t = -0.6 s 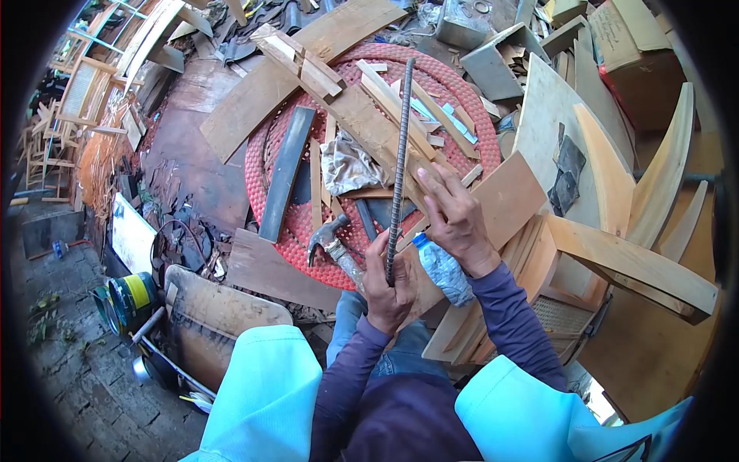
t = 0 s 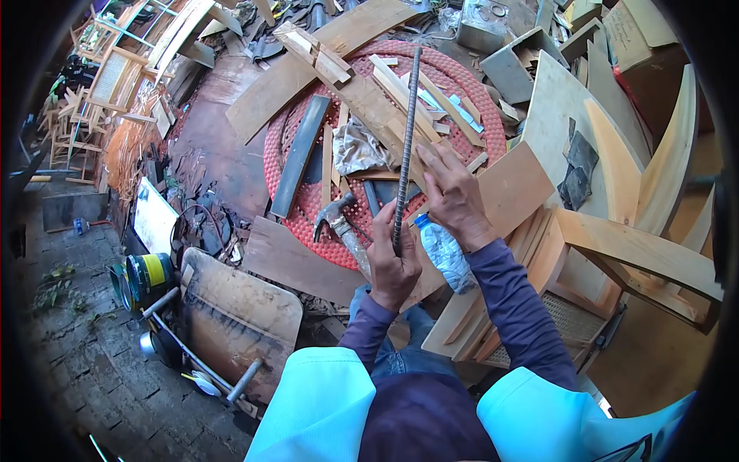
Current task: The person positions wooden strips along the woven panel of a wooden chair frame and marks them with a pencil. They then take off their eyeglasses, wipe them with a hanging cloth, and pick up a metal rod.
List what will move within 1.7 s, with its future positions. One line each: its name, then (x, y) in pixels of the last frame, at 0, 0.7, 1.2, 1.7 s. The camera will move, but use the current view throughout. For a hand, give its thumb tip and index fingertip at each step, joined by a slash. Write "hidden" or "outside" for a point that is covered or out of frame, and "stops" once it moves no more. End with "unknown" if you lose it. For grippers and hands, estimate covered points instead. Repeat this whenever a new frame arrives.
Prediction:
ribbed metal rod: (408, 150) (410, 156) (410, 170) (400, 159)
left hand: (405, 225)/(392, 203) (407, 228)/(396, 205) (405, 244)/(400, 229) (398, 235)/(384, 211)

